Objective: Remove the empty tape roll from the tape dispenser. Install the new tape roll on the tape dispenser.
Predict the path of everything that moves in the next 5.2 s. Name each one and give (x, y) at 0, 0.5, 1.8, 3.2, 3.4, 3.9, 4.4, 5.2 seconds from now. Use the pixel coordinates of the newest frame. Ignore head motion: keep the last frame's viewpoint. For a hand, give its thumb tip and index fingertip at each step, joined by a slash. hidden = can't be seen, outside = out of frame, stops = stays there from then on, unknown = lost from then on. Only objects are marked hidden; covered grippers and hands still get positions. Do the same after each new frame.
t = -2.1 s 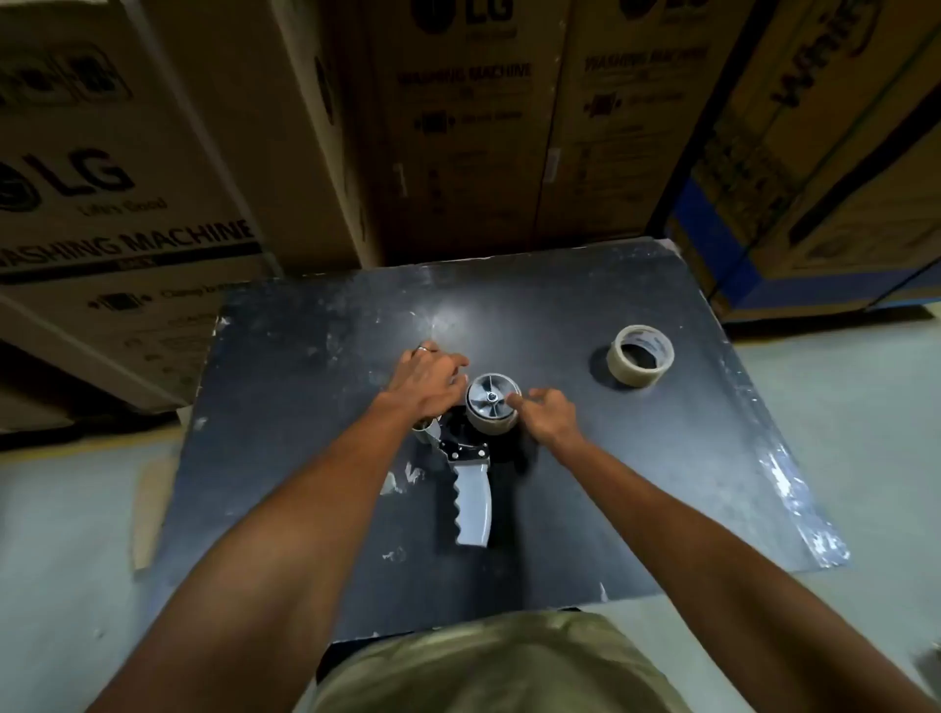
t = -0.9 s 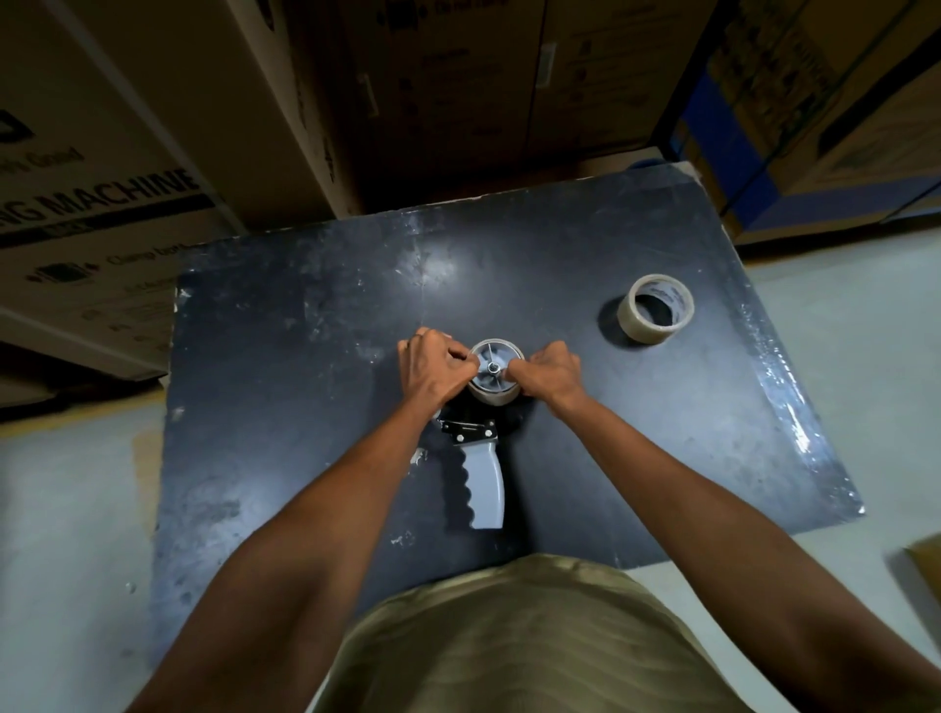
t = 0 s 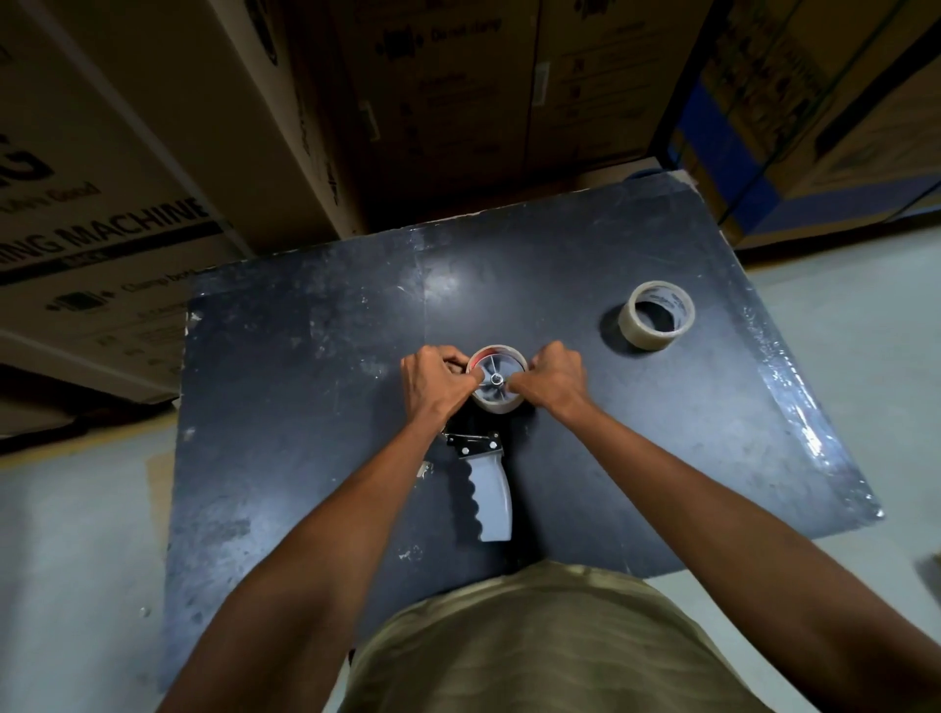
empty tape roll with red-printed core: (497, 378) (494, 378) (496, 382) (522, 371) (566, 380) (691, 420) (731, 427) (726, 430)
left hand: (484, 370)/(476, 367) (483, 419)/(464, 381) (468, 408)/(461, 400) (472, 405)/(472, 372) (472, 398)/(474, 371) (451, 416)/(463, 396) (413, 448)/(420, 418) (428, 489)/(436, 477)
right hand: (503, 381)/(528, 384) (489, 429)/(501, 358) (486, 414)/(497, 357) (505, 407)/(532, 347) (544, 413)/(578, 359) (658, 439)/(712, 412) (695, 443)/(751, 425) (501, 498)/(528, 479)

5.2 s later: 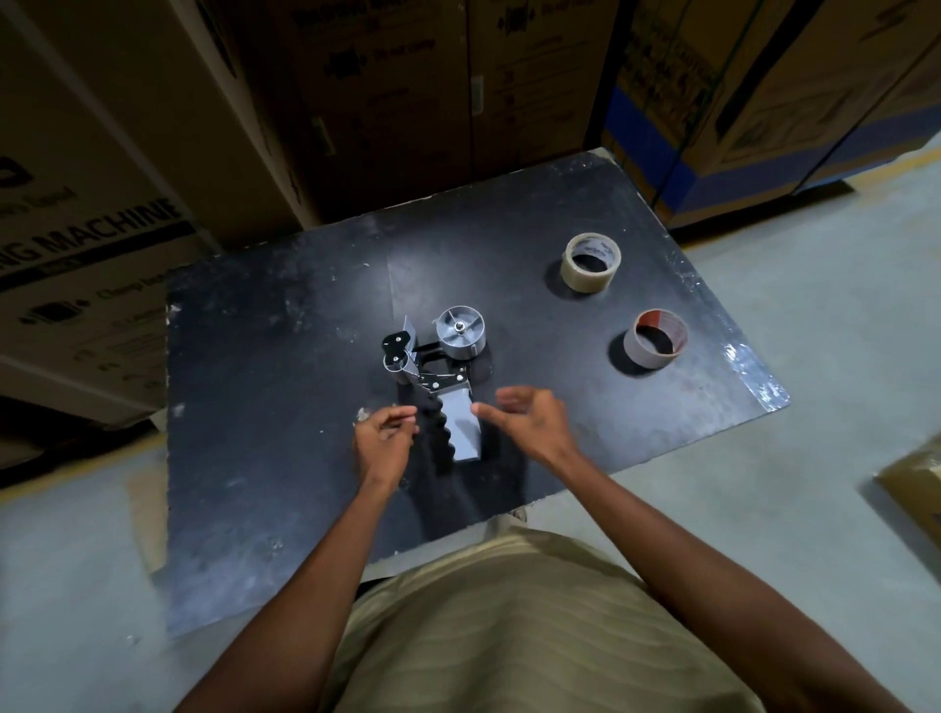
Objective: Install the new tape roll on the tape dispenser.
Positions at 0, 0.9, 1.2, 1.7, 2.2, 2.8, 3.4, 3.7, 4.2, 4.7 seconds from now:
tape dispenser with grey handle: (444, 373) (442, 353) (442, 342) (441, 339) (439, 335) (436, 330) (434, 324) (436, 319) (436, 339) (440, 347)
left hand: (408, 425)/(414, 413) (395, 369)/(409, 379) (395, 340)/(410, 357) (404, 330)/(419, 359) (403, 327)/(413, 350) (400, 326)/(409, 351) (396, 330)/(407, 344) (405, 336)/(416, 349) (375, 367)/(390, 381) (368, 357)/(391, 360)
right hand: (471, 412)/(495, 404) (430, 389)/(433, 388) (430, 377)/(433, 375) (430, 377)/(432, 372) (427, 375)/(431, 370) (423, 368)/(428, 364) (420, 363)/(426, 361) (420, 358)/(426, 357) (427, 372)/(429, 380) (426, 384)/(430, 389)

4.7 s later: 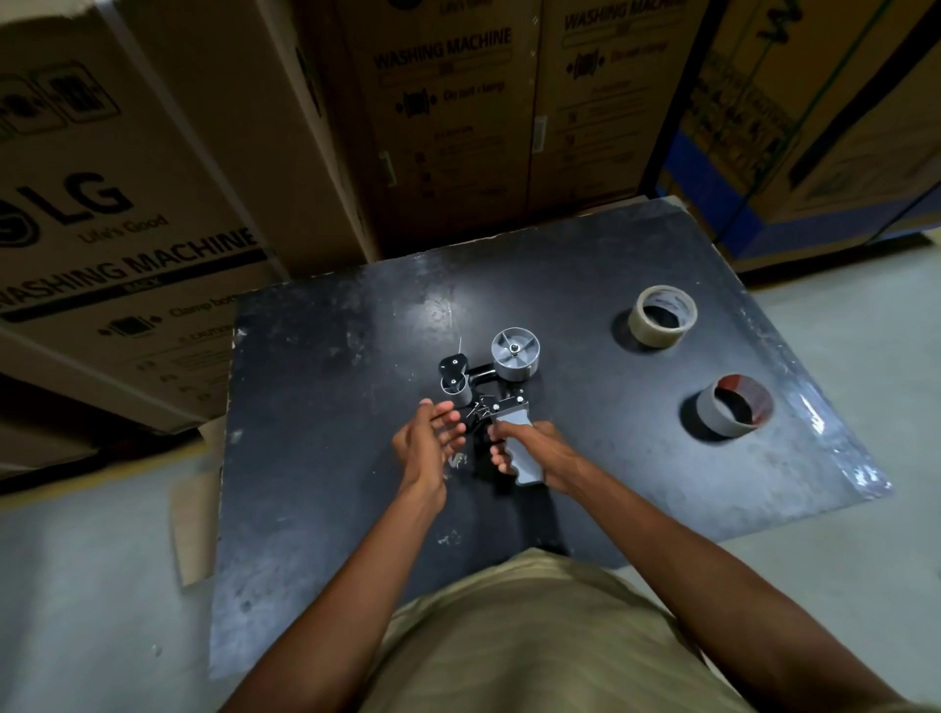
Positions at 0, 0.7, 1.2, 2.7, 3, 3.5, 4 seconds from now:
full tan tape roll: (662, 316) (662, 316) (658, 310) (592, 346) (600, 347) (596, 349) (589, 348)
left hand: (430, 404)/(453, 409) (518, 352)/(546, 371) (552, 343)/(576, 361) (602, 379)/(571, 315) (620, 383)/(585, 316) (608, 386)/(569, 319) (598, 387)/(559, 321)
right hand: (486, 436)/(489, 441) (635, 346)/(634, 347) (645, 327)/(643, 324) (601, 332)/(588, 349) (605, 312)/(587, 337) (596, 337)/(583, 340) (608, 307)/(580, 343)

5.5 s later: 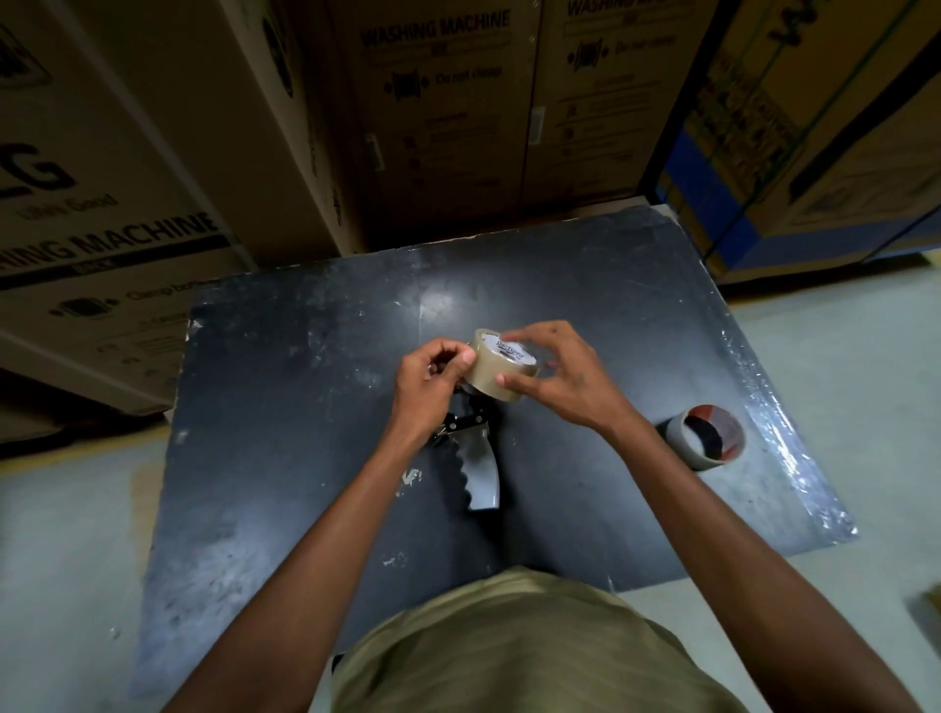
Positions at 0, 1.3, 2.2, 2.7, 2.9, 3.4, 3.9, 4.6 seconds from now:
full tan tape roll: (500, 365) (479, 355) (480, 354) (479, 353) (479, 353) (478, 359) stops
left hand: (468, 355)/(470, 356) (424, 388)/(430, 363) (474, 352)/(461, 319) (486, 383)/(469, 318) (488, 386)/(469, 324) (484, 391)/(468, 330) stops
right hand: (498, 381)/(505, 340) (483, 396)/(477, 313) (491, 381)/(486, 324) (488, 392)/(493, 346) (484, 391)/(492, 347) (481, 395)/(490, 353) (480, 396)/(486, 352) (481, 399)/(483, 343)

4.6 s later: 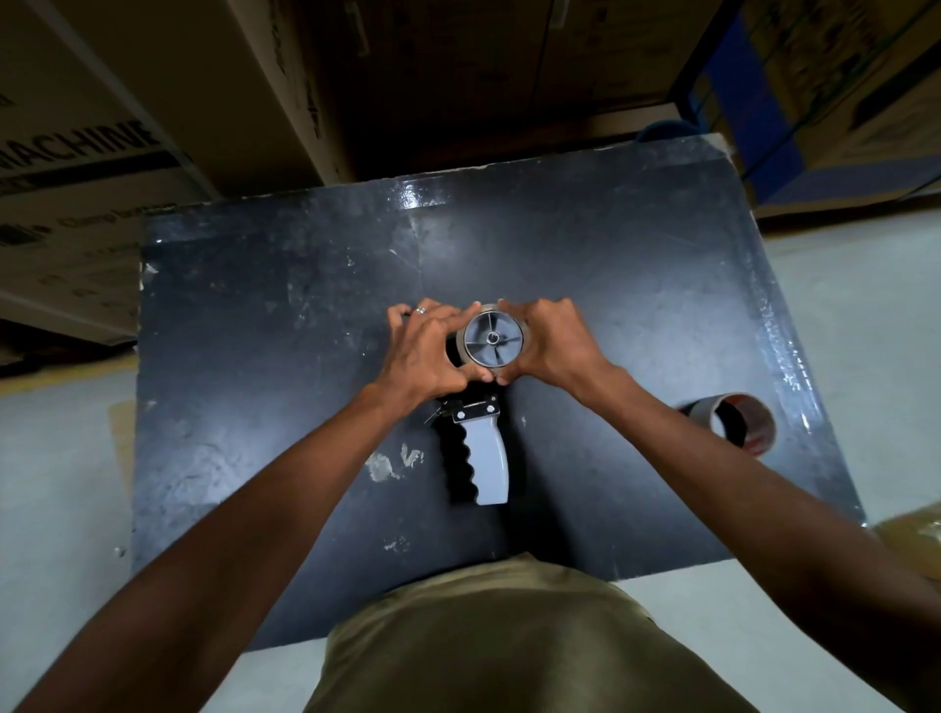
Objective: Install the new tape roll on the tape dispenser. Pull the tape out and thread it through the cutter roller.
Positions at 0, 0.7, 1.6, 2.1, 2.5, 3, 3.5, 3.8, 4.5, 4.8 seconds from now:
left hand: (494, 377)/(476, 304) (493, 385)/(469, 302) (470, 377)/(456, 360) (455, 370)/(453, 361) (445, 375)/(443, 367) (438, 387)/(434, 381) (424, 403)/(431, 401) (416, 415)/(426, 409) (392, 428)/(400, 435) (382, 434)/(390, 439)
right hand: (493, 382)/(496, 312) (495, 389)/(503, 328) (491, 423)/(505, 393) (444, 463)/(488, 411) (463, 449)/(489, 399) (454, 447)/(481, 397) (453, 445)/(481, 395) (459, 444)/(480, 397) (460, 443)/(479, 400) (462, 443)/(477, 405)

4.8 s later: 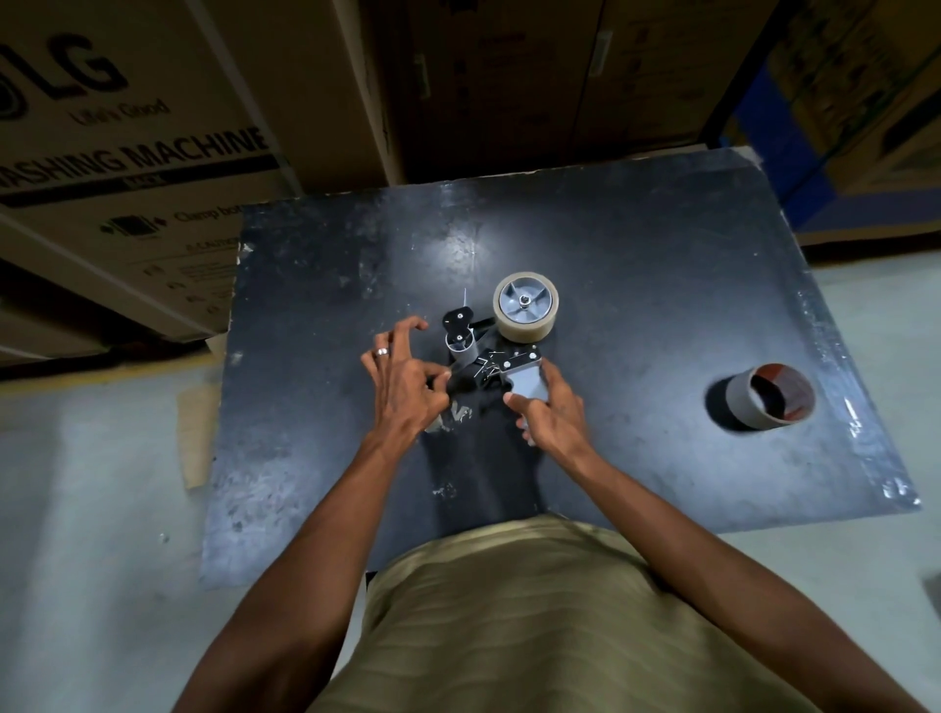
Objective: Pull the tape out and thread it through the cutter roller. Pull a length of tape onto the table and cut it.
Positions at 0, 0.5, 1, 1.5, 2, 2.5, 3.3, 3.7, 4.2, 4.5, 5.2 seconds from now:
tape dispenser with grey handle: (507, 356) (507, 356) (501, 356) (501, 356) (500, 357) (507, 357) (528, 359) (583, 391) (575, 418) (551, 437) (548, 462)
full tan tape roll: (525, 306) (525, 305) (523, 305) (523, 305) (523, 305) (522, 306) (549, 314) (622, 332) (608, 352) (567, 381) (552, 409)
left hand: (439, 384)/(446, 388) (435, 380)/(437, 383) (434, 374)/(435, 371) (428, 375)/(432, 375) (428, 377)/(433, 377) (424, 377)/(432, 360) (466, 368)/(464, 318) (506, 406)/(515, 389) (518, 427)/(523, 391) (520, 468)/(519, 415) (508, 476)/(516, 412)
right hand: (511, 396)/(525, 364) (506, 394)/(527, 361) (475, 385)/(483, 365) (476, 377)/(483, 368) (479, 362)/(486, 359) (503, 395)/(515, 400) (525, 396)/(528, 394) (573, 432)/(577, 431) (566, 462)/(566, 486) (545, 475)/(556, 485) (543, 504)/(560, 505)

